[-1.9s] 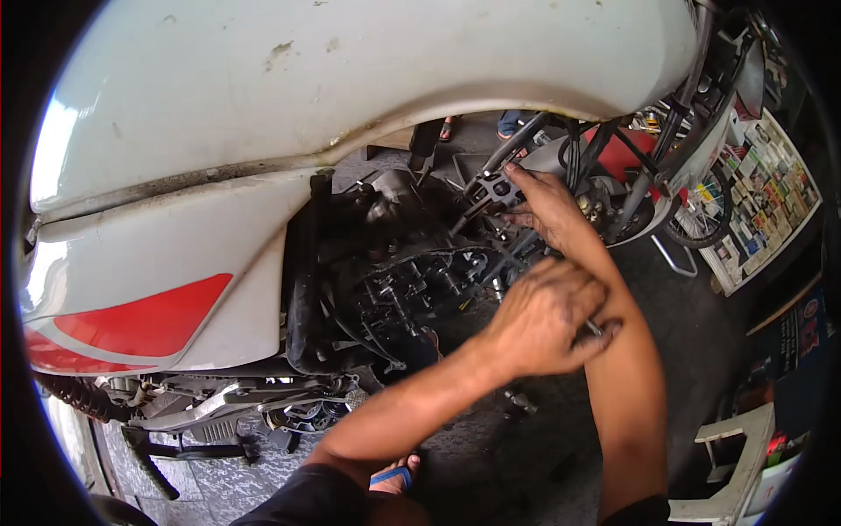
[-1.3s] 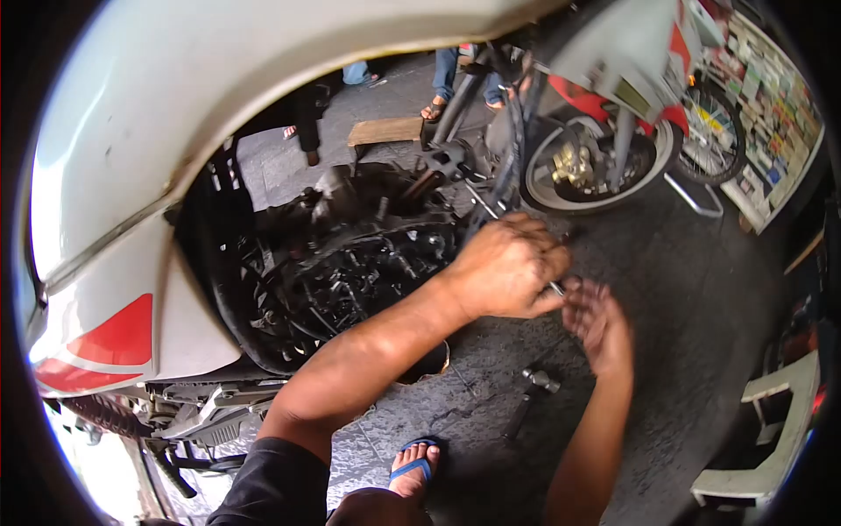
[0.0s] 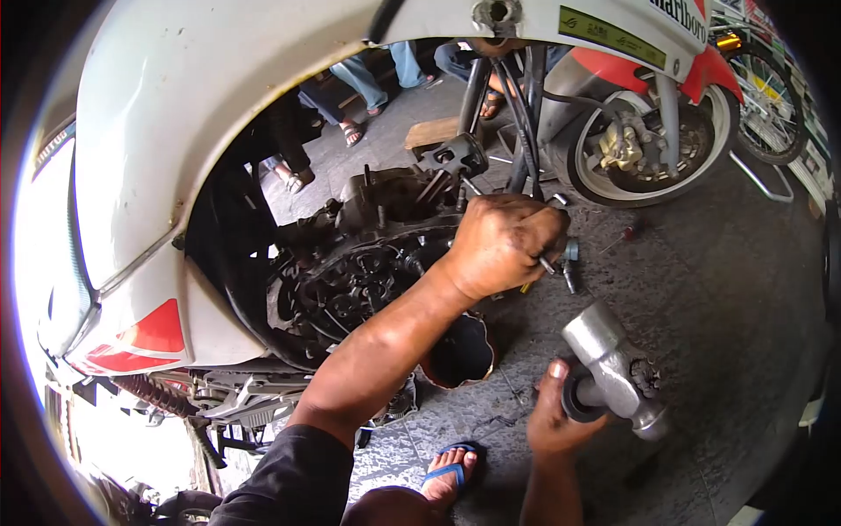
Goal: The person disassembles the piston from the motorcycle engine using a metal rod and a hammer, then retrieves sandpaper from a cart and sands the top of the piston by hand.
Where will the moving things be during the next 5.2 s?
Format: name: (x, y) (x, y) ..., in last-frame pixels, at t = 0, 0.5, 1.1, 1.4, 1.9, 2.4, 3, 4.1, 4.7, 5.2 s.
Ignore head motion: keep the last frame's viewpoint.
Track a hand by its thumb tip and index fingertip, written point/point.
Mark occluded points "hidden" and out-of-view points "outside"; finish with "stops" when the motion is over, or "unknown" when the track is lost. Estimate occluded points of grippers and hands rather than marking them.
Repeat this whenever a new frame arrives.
thin metal rod: (510, 226) (512, 223) (503, 223) (504, 220) (521, 223) (548, 261) (579, 309) (508, 408) stops
ball-peen hammer with black handle: (598, 384) (600, 369) (603, 357) (569, 332) (568, 360) (579, 353) stops
piston: (459, 156) (459, 156) (459, 156) (459, 156) (459, 156) (459, 156) (454, 120) (513, 406) (512, 402) (529, 410)
steel piston pin: hidden hidden hidden hidden hidden hidden (432, 116) (457, 364) (460, 360) (489, 354)
left hand: (551, 243)/(555, 227) (543, 247)/(541, 228) (546, 229)/(546, 216) (536, 227)/(540, 209) (537, 234)/(532, 220) (528, 234)/(529, 225) (613, 390)/(608, 385) (470, 355)/(533, 358) (477, 350)/(525, 359) (512, 358)/(551, 362)
right hand: (551, 358)/(578, 348) (557, 343)/(554, 359) (550, 332)/(557, 338) (535, 331)/(540, 341) (554, 358)/(555, 363) (448, 150)/(469, 134) (428, 137)/(461, 106) (512, 425)/(534, 366) (497, 422)/(513, 370) (505, 438)/(522, 383)

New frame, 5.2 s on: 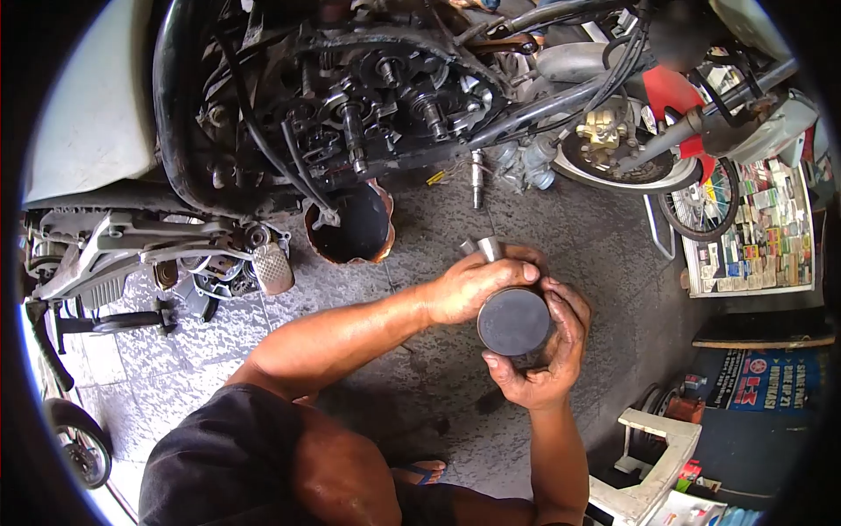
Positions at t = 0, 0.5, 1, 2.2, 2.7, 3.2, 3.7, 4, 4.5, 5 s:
piston: (514, 322) (503, 338) (494, 349) (491, 346) (508, 301) (570, 429) outside outside outside outside
steel piston pin: (490, 250) (509, 259) (506, 306) (505, 305) hidden hidden hidden hidden hidden hidden
left hand: (529, 265)/(542, 279) (534, 264)/(539, 304) (537, 272)/(526, 318) (523, 270)/(507, 314) (517, 267)/(513, 282) (606, 429)/(575, 428) outside outside outside outside
right hand: (488, 350)/(547, 296) (471, 361)/(528, 308) (450, 373)/(516, 313) (452, 362)/(511, 313) (524, 344)/(548, 309) outside outside outside outside outside

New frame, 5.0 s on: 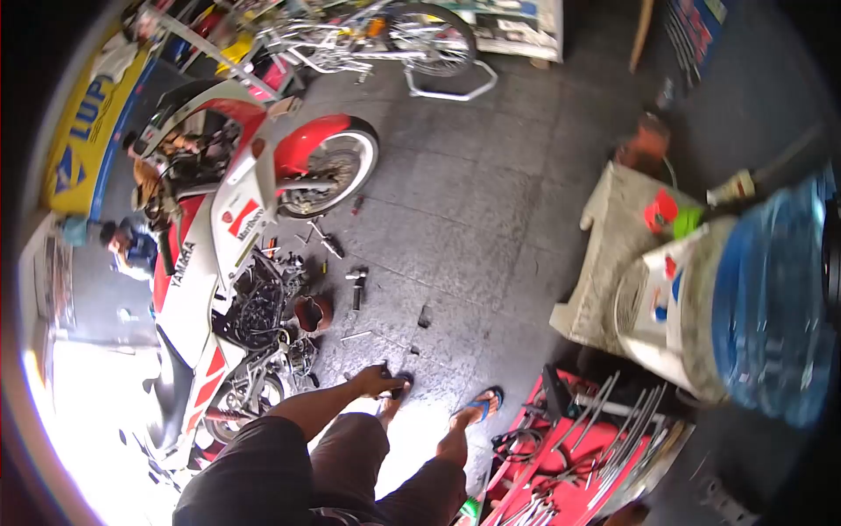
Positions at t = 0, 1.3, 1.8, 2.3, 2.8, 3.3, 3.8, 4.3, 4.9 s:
piston: (392, 381) (270, 56) (201, 105) (178, 162) (186, 173) (183, 233) (240, 256) (282, 250) (286, 215)
steel piston pin: hidden hidden hidden hidden hidden (185, 237) (245, 254) hidden hidden
small piece of sandpaper: hidden hidden hidden (201, 111) (194, 145) (166, 196) (235, 268) (275, 276) hidden
left hand: (403, 384)/(389, 382) (268, 49)/(277, 53) (196, 105)/(204, 105) (172, 166)/(182, 163) (179, 179)/(191, 177) (182, 241)/(184, 237) (243, 261)/(244, 261) (285, 251)/(283, 256) (288, 211)/(286, 219)
right hand: (626, 506)/(633, 507) outside (293, 44)/(297, 44) (199, 118)/(200, 116) (194, 147)/(195, 147) (167, 198)/(168, 200) (233, 267)/(235, 268) (276, 275)/(279, 275) (273, 248)/(273, 254)

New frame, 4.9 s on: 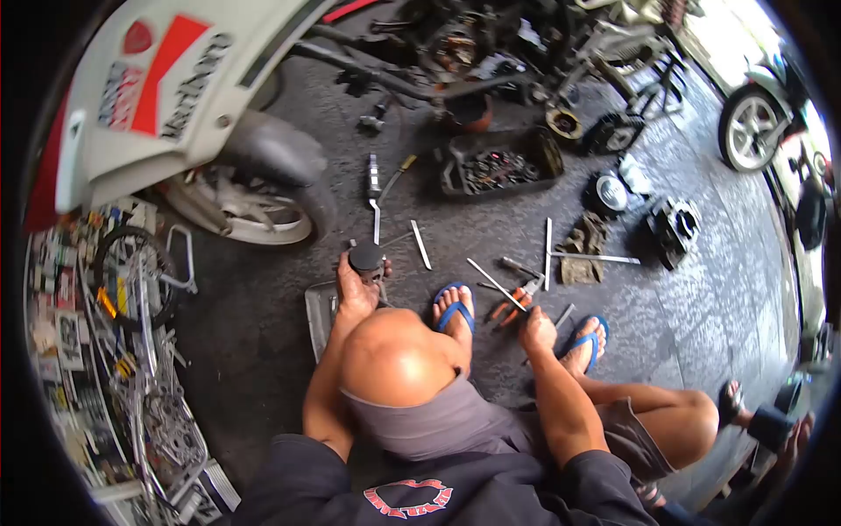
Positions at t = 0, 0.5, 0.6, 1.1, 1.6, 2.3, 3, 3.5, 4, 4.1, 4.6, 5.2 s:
piston: (367, 259) (301, 329) (300, 339) (319, 312) (312, 305) (306, 311) (295, 327) (291, 346) (282, 311) (285, 304) (342, 281) (475, 168)
T-handle socket wrench: (499, 285) (404, 247) (379, 280) (326, 317) stops
long T-handle socket wrench: (590, 258) (590, 258) (590, 258) (590, 258) (590, 258) (590, 258) (590, 258) (578, 255) (372, 221) (361, 236) (390, 243) (390, 243)
orange-handled pliers: (513, 304) (513, 304) (513, 304) (513, 304) (513, 304) (525, 290) (345, 305) stops
chrome socket: (510, 263) (510, 263) (510, 263) (510, 260) (426, 285) (360, 292) (360, 292) hidden hidden hidden hidden hidden
left hand: (347, 249)/(372, 247) (281, 327)/(303, 315) (281, 337)/(302, 326) (303, 307)/(323, 300) (296, 299)/(316, 291) (290, 308)/(310, 299) (275, 321)/(298, 312) (270, 344)/(291, 335) (261, 309)/(285, 296) (265, 303)/(288, 291) (320, 270)/(348, 267) (458, 152)/(475, 158)
right hand: (523, 320)/(533, 311) (438, 275)/(448, 276) (400, 293)/(407, 295) (513, 271)/(515, 260) (420, 293)/(431, 287) (496, 281)/(524, 284) (520, 258)/(519, 255) (547, 252)/(543, 244) (367, 229)/(368, 224) (359, 236)/(364, 231) (509, 193)/(519, 194) (515, 191)/(514, 186)

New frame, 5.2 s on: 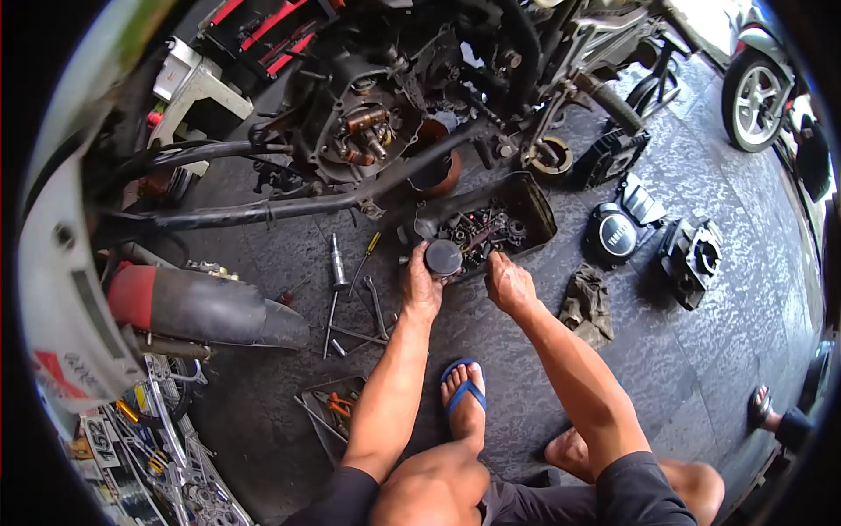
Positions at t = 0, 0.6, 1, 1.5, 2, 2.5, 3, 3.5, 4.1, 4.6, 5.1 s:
piston: (443, 258) (480, 297) (481, 296) (480, 296) (479, 294) (491, 286) (489, 284) (485, 289) stops
black plastic tub of bolts and parts: (484, 227) (500, 286) stops
left hand: (418, 242)/(441, 243) (464, 275)/(475, 275) (462, 275)/(473, 275) (462, 277)/(472, 281) (459, 278)/(467, 279) (459, 274)/(476, 272) (496, 300)/(483, 269) (494, 296)/(484, 272) stops
right hand: (497, 272)/(495, 264) (520, 288)/(518, 301) (503, 289)/(500, 286) (491, 288)/(489, 287) (485, 292)/(485, 291) (502, 281)/(501, 280) (505, 279)/(503, 281) (505, 286)/(503, 288) (503, 294)/(504, 294) (502, 298)/(503, 299) (499, 301)/(500, 300)

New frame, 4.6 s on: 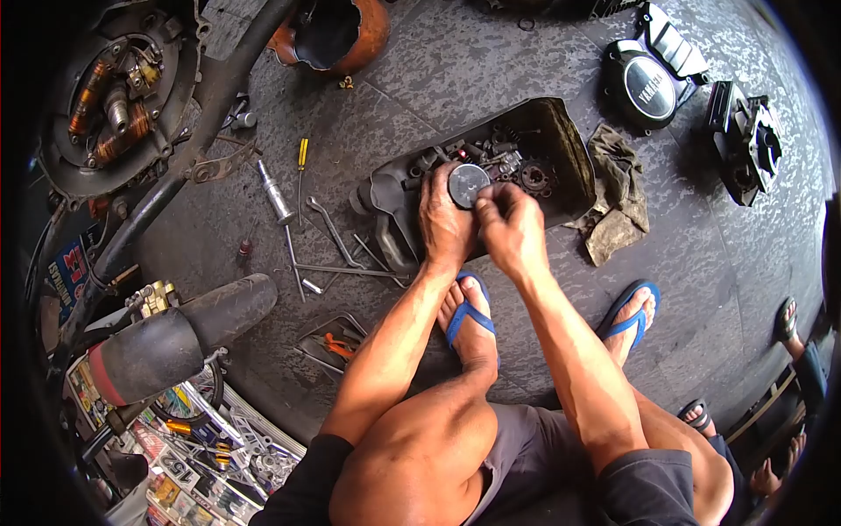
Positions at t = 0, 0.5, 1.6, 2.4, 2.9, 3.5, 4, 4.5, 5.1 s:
small piece of sandpaper: (478, 197) (478, 199) (496, 194) (495, 176) (493, 168) (480, 174) (478, 177) (474, 171) (489, 169)
right hand: (488, 197)/(490, 195) (482, 205)/(485, 200) (496, 197)/(499, 194) (500, 178)/(505, 176) (494, 169)/(498, 169) (484, 177)/(486, 177) (480, 181)/(488, 177) (477, 176)/(485, 171) (489, 175)/(494, 169)

